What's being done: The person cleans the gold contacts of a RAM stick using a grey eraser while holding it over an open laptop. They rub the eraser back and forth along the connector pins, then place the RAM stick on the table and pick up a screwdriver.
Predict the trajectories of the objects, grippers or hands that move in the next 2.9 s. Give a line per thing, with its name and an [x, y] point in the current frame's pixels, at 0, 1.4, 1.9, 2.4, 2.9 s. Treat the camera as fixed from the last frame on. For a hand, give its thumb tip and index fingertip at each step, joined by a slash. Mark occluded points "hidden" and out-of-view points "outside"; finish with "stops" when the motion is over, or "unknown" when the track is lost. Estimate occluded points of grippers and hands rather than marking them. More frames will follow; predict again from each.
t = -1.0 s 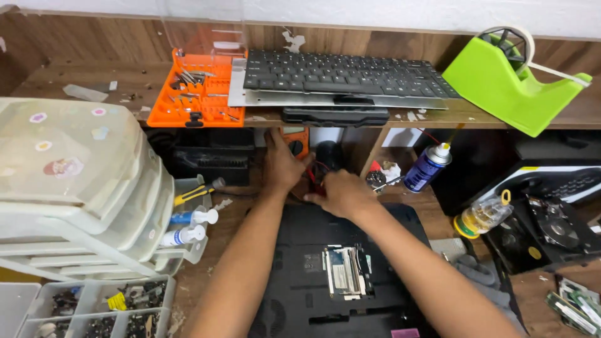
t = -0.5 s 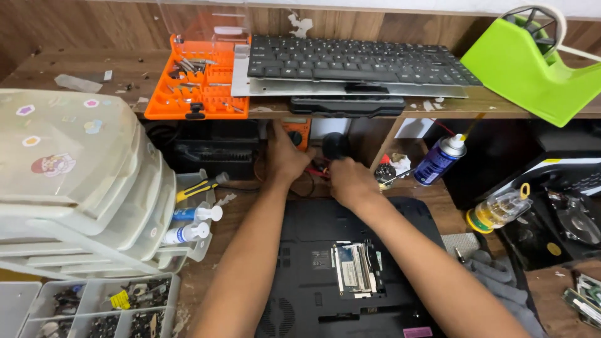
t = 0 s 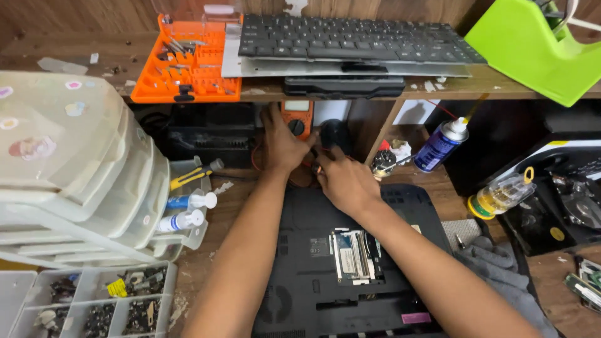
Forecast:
red and black multimeter test leads: [315, 163] [325, 167] [323, 175] [322, 162] [321, 165]
left hand: [314, 134]/[280, 103] [316, 133]/[278, 110] [312, 126]/[275, 114] [310, 137]/[310, 142] [312, 141]/[312, 144]
right hand: [320, 175]/[319, 159] [322, 185]/[327, 174] [322, 184]/[328, 178] [323, 170]/[336, 166] [324, 168]/[331, 157]

